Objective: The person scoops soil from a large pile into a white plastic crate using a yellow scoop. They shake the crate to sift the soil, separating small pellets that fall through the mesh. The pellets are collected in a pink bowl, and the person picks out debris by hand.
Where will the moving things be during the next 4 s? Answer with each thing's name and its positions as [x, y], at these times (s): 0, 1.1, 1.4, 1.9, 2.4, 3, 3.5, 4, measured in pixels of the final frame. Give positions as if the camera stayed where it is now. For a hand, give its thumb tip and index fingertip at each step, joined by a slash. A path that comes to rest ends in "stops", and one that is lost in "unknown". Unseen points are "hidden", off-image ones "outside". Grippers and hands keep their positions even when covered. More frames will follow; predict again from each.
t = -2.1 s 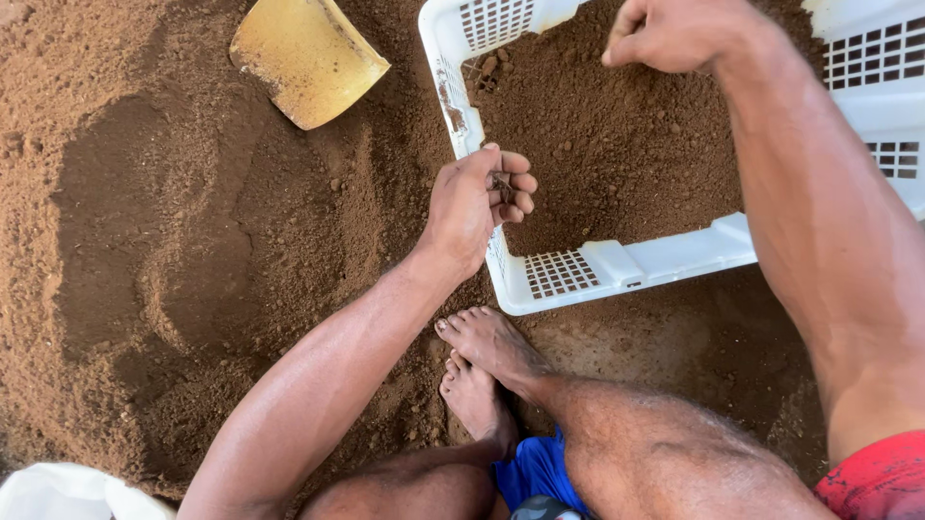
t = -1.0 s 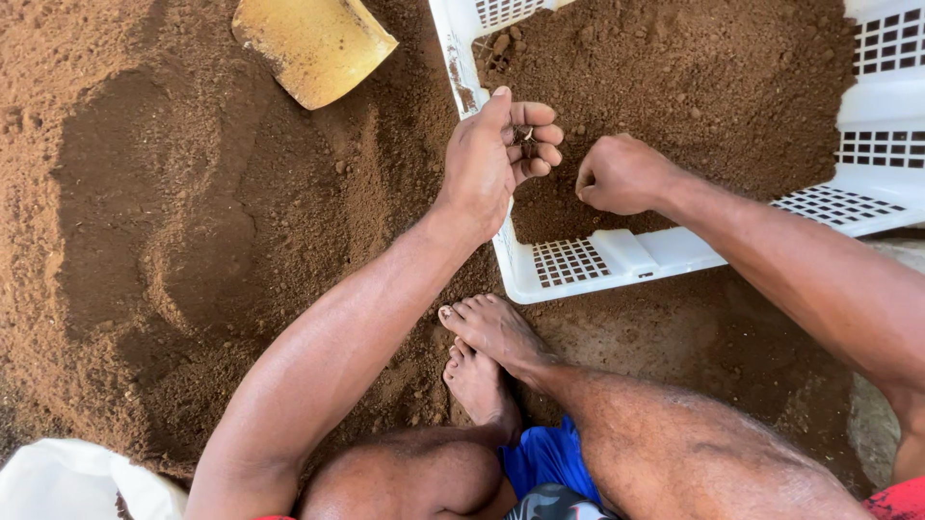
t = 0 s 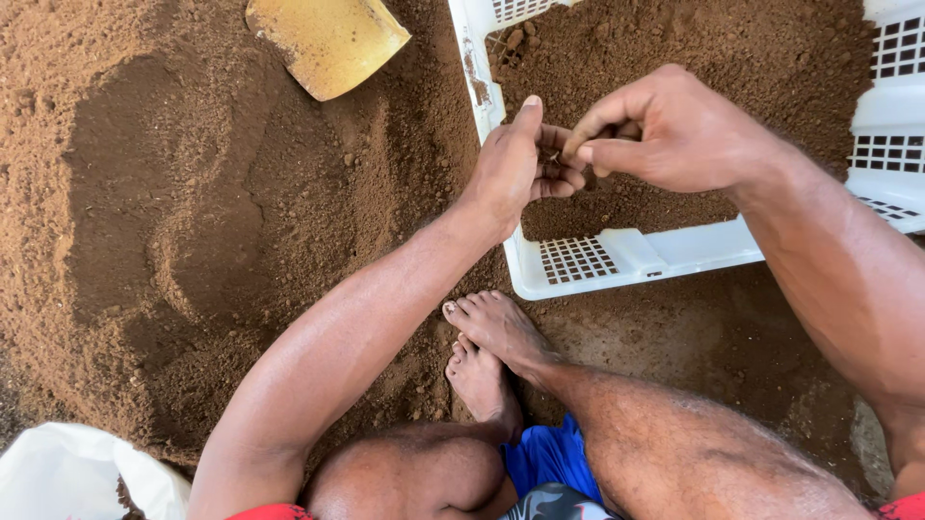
handful of dark debris bits: [549, 163] outside outside outside outside outside hidden hidden
left hand: [529, 103]/[574, 148] outside outside outside outside outside unknown
right hand: [592, 160]/[582, 158] [786, 121]/[775, 118] [711, 18]/[704, 5] [690, 17]/[678, 6] outside outside outside outside

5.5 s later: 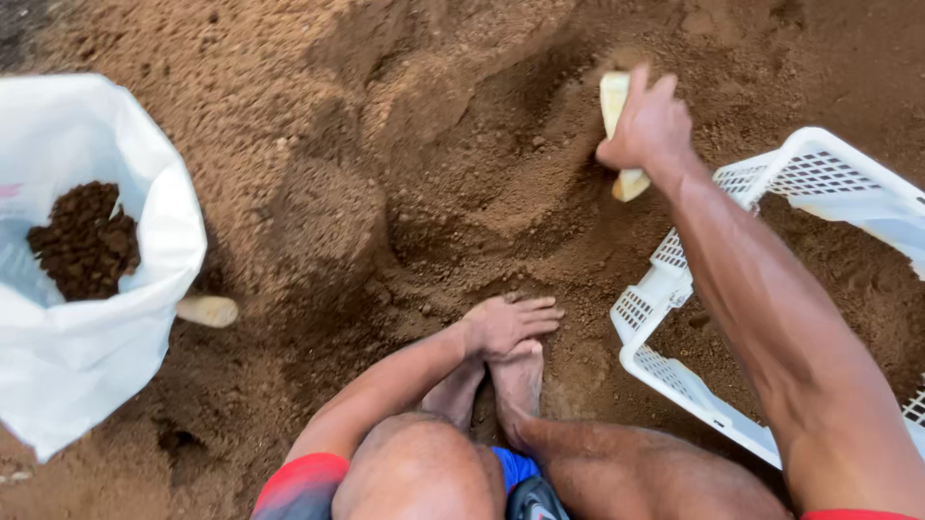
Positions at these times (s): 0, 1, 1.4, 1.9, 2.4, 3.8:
yellow plastic scoop: [622, 133] [512, 252] [514, 323] [539, 336] [507, 295] [529, 224]
left hand: [539, 355]/[558, 328] [516, 352]/[527, 315] [435, 347]/[453, 334] [420, 207]/[425, 194] [431, 141]/[430, 99] [598, 203]/[582, 131]
right hand: [613, 155]/[646, 73] [506, 249]/[548, 216] [520, 340]/[569, 313] [551, 349]/[580, 331] [504, 282]/[512, 270] [528, 268]/[543, 207]

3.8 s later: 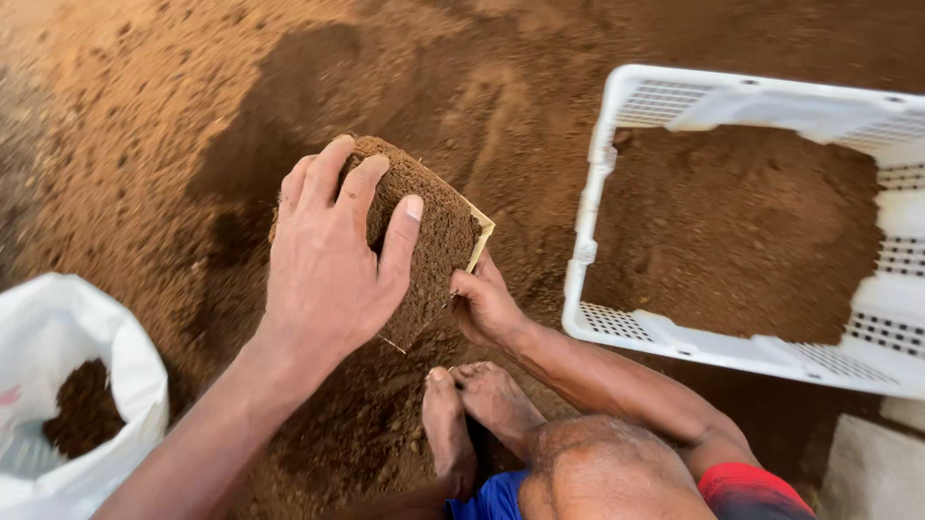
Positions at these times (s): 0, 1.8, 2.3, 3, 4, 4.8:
yellow plastic scoop: [441, 246] [551, 83] [525, 96] [464, 161] [495, 197] [441, 134]
left hand: [412, 208]/[377, 160] [464, 416]/[472, 365] [408, 292]/[394, 264] [457, 314]/[462, 281] [441, 329]/[441, 313] [422, 343]/[415, 329]
right hand: [449, 283]/[444, 226] [513, 56]/[552, 37] [497, 71]/[539, 44] [442, 164]/[480, 112] [458, 201]/[502, 154] [315, 252]/[311, 252]

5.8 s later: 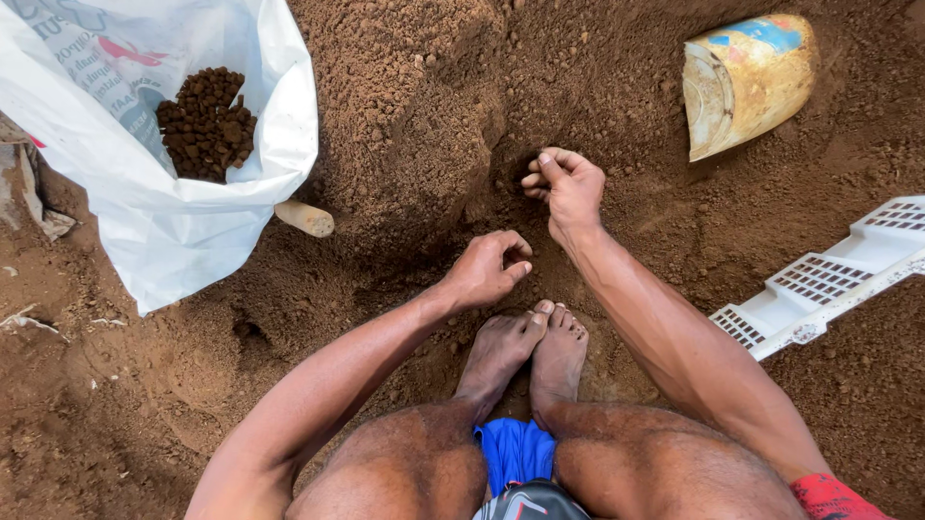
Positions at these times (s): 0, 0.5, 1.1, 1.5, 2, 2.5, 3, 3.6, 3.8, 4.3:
left hand: [526, 267]/[525, 254] [522, 266]/[523, 253] [507, 269]/[517, 253] [497, 272]/[515, 255] [496, 279]/[511, 263] [495, 279]/[514, 262] [512, 267]/[532, 251] [510, 265]/[531, 251] stops
right hand: [535, 131]/[529, 130] [523, 151]/[521, 147] [501, 153]/[503, 143] [516, 153]/[514, 150] [500, 192]/[499, 190] [499, 193]/[498, 192] [614, 79]/[610, 80] [603, 73]/[601, 77] [597, 82]/[595, 86] [498, 158]/[494, 150]

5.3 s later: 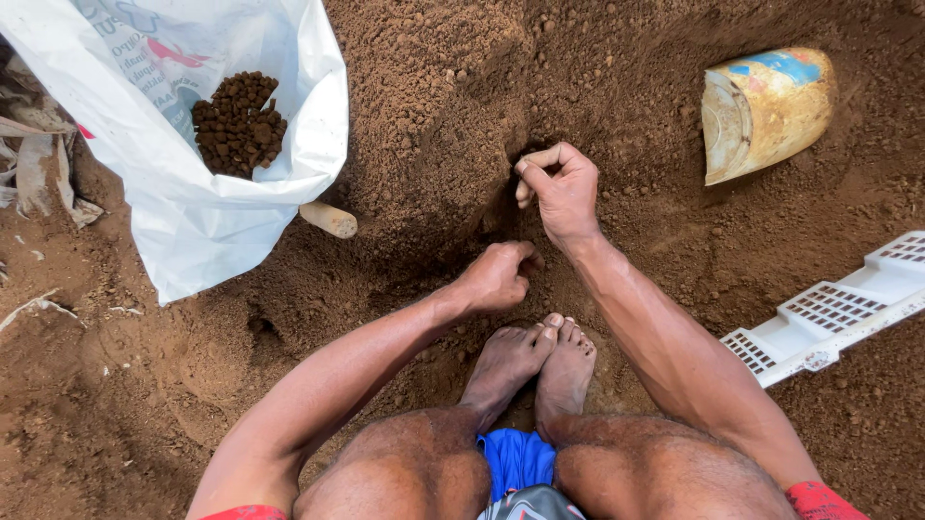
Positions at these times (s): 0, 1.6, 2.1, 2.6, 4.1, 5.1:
white plastic crate: [846, 321] outside outside outside outside outside
left hand: [515, 279]/[535, 264] outside outside outside outside outside

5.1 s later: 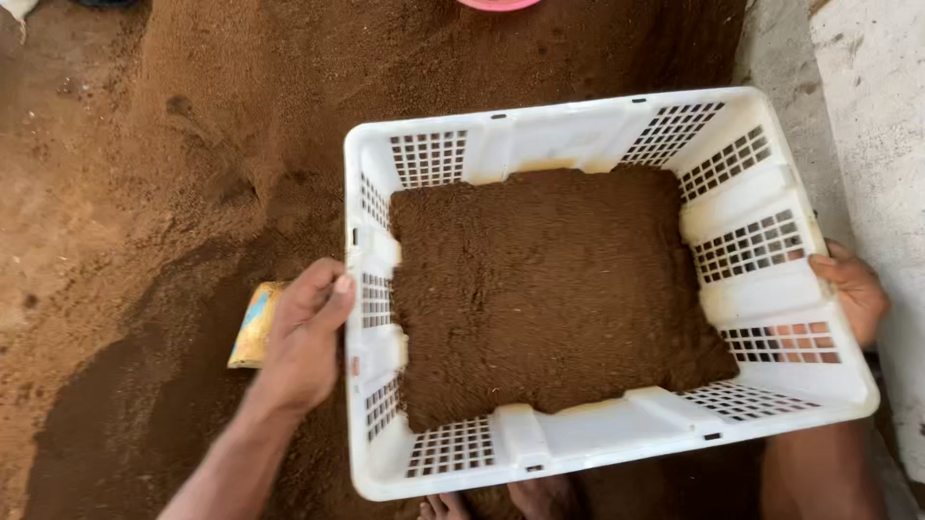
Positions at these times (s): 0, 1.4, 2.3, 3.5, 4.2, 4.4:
white plastic crate: [578, 289] [558, 287] [602, 315] [460, 256] [423, 277] [449, 277]
left hand: [321, 269]/[335, 272] [323, 264]/[336, 268] [334, 291]/[344, 296] [274, 284]/[277, 267] [240, 225]/[268, 210] [235, 237]/[259, 224]
right hand: [792, 265]/[754, 256] [805, 272]/[784, 264] [759, 307]/[746, 295] [688, 321]/[684, 293] [657, 266]/[644, 259] [645, 260]/[632, 258]

